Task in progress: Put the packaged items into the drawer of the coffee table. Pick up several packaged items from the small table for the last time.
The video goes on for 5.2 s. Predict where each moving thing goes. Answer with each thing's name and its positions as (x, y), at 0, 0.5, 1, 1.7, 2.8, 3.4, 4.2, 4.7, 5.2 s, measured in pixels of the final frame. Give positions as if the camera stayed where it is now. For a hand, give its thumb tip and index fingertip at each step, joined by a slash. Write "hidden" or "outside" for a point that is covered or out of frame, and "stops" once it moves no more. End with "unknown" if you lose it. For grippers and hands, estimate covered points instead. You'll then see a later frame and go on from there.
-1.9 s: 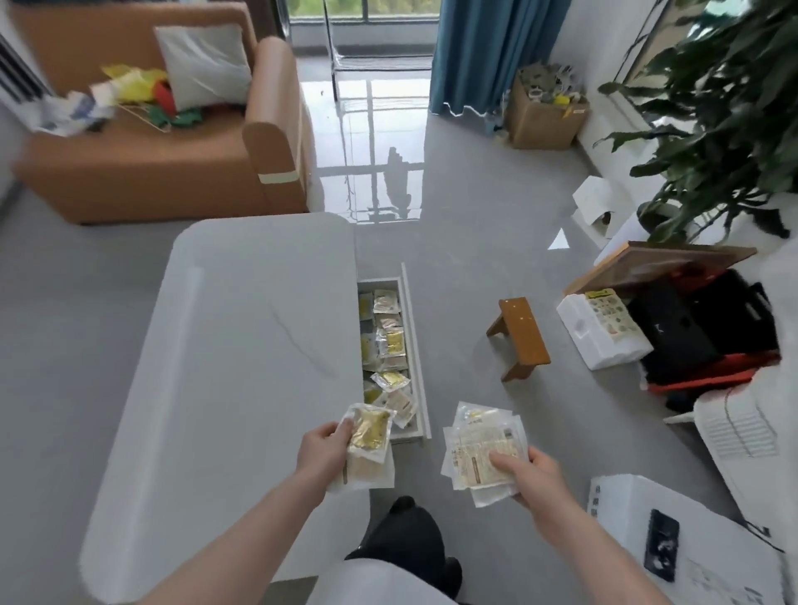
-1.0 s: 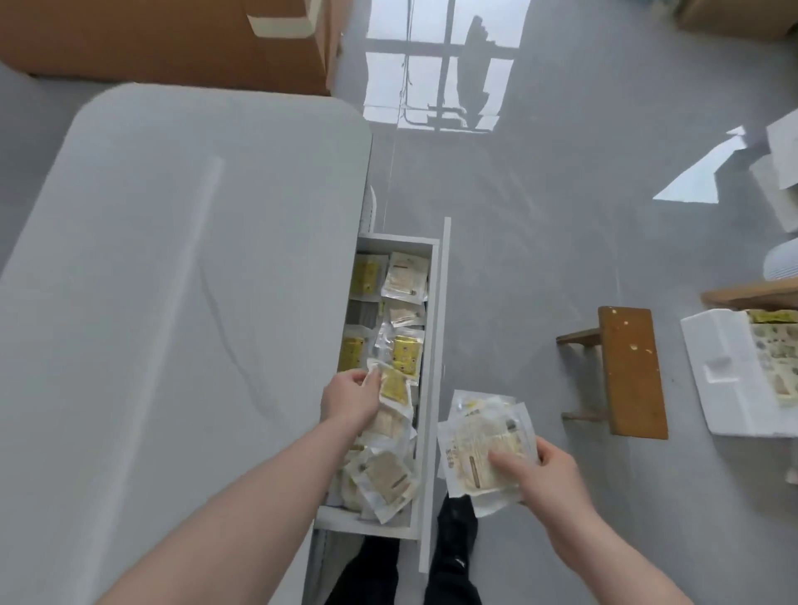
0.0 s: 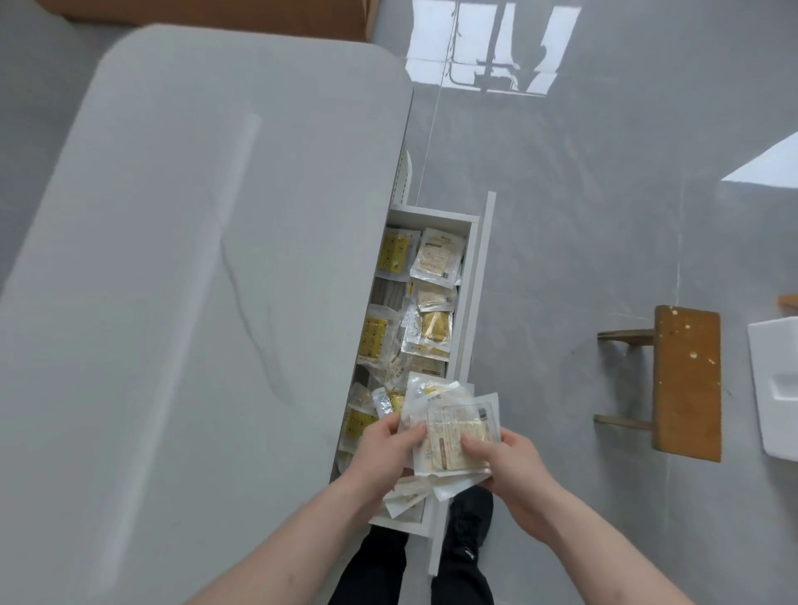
stack of beige and white packets: (456, 437) (490, 398) (457, 278) (425, 259) (425, 259) (425, 259) hidden hidden hidden
single yellow packet with white border: (430, 389) (423, 327) (416, 302) (416, 302) hidden hidden hidden hidden hidden
left hand: (424, 423)/(435, 419) (407, 332)/(410, 344) (352, 318)/(359, 305) (312, 421)/(315, 379) unknown
right hand: (462, 442)/(455, 431) (497, 404)/(494, 394) (466, 285)/(464, 285) (419, 409)/(436, 396) unknown

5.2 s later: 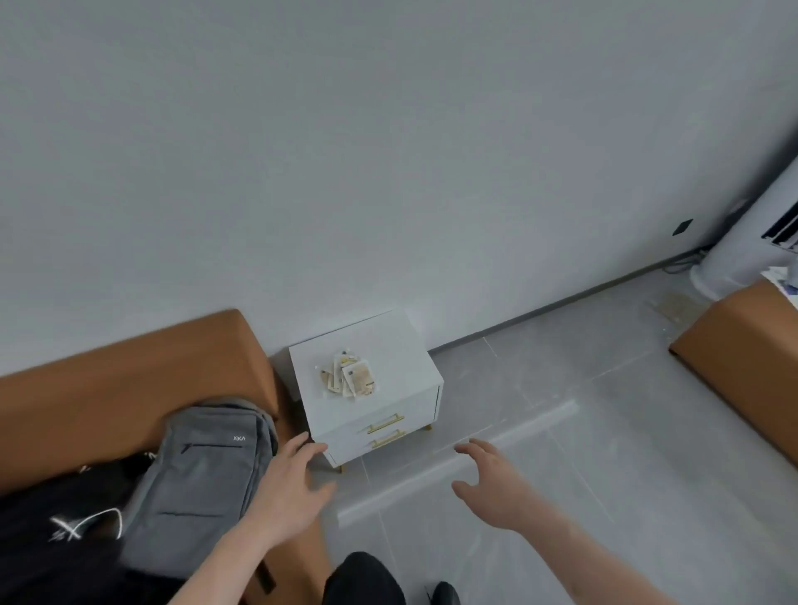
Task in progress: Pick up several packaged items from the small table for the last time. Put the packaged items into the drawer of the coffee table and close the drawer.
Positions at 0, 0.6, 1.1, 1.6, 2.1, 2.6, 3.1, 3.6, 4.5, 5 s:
loose bunch of beige and yellow packets: (333, 378) (333, 378) (329, 372) (334, 368) (340, 346) (396, 336) (457, 352) (577, 511) outside hidden
stack of beige and yellow packets: (357, 375) (357, 375) (353, 372) (354, 374) (387, 370) (447, 379) (503, 420) outside hidden hidden
left hand: (333, 481)/(326, 442) (315, 364)/(309, 356) (336, 364)/(319, 364) (330, 366)/(331, 369) (328, 343)/(329, 346) (383, 327)/(385, 329) (448, 336)/(451, 340) (575, 480)/(581, 488) outside unknown
right hand: (456, 481)/(458, 443) (370, 372)/(379, 361) (351, 378)/(370, 368) (350, 375)/(358, 372) (380, 372)/(387, 366) (440, 388)/(449, 381) (489, 426)/(502, 418) outside unknown

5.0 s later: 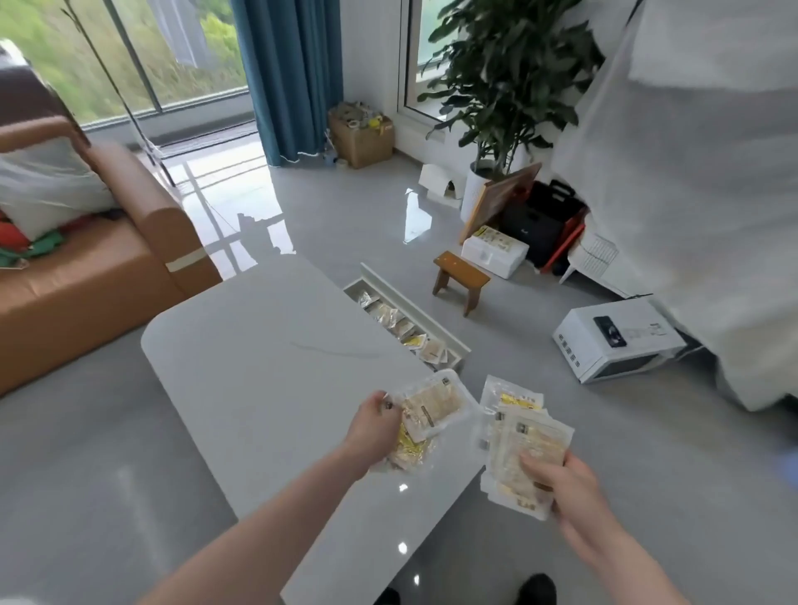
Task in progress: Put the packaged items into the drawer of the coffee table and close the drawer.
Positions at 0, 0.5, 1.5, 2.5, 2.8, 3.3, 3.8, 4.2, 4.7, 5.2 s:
loose bunch of beige and yellow packets: (424, 418) (490, 364) (467, 280) (400, 299) (408, 310) (397, 294) (396, 293) hidden hidden hidden
stack of beige and yellow packets: (524, 449) (657, 298) (550, 162) (437, 233) (430, 236) (420, 240) (410, 243) (394, 259) (379, 255) (373, 261)
left hand: (395, 402)/(396, 402) (456, 373)/(460, 373) (449, 296)/(443, 307) (391, 313)/(386, 322) (396, 321)/(392, 328) (387, 310)/(382, 309) (361, 287)/(348, 281) (368, 321)/(340, 311) stops
right hand: (519, 464)/(517, 446) (599, 363)/(590, 353) (526, 233)/(519, 232) (448, 278)/(443, 277) (443, 281)/(438, 281) (434, 283)/(429, 283) (425, 287)/(420, 286) (403, 299)/(400, 300) (391, 293)/(391, 295) (380, 282)/(376, 273)

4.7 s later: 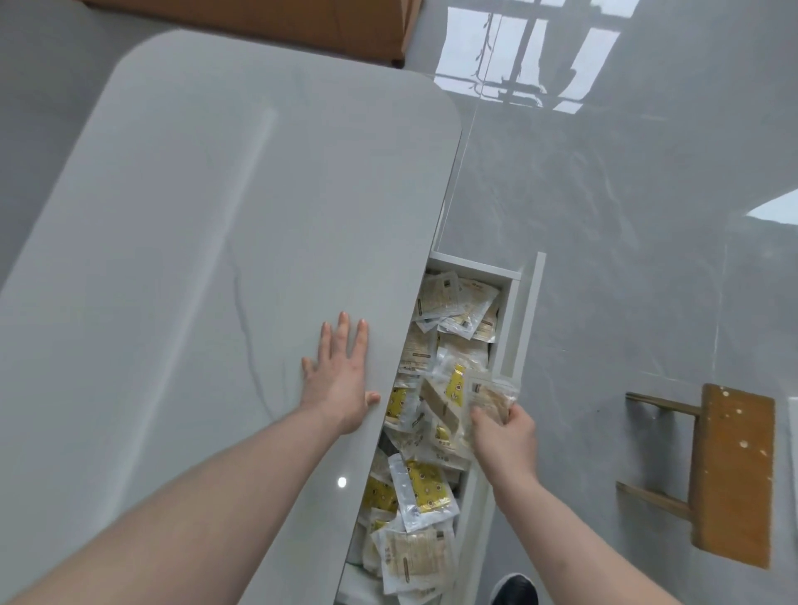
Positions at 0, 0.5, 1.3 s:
white coffee table drawer: (439, 437) (439, 437) (409, 423)
stack of beige and yellow packets: (471, 399) (418, 399) (418, 399)
left hand: (377, 393)/(357, 318) (376, 391)/(357, 317) (362, 371)/(357, 318)
right hand: (474, 410)/(478, 407) (489, 362)/(517, 326) (420, 462)/(427, 412)

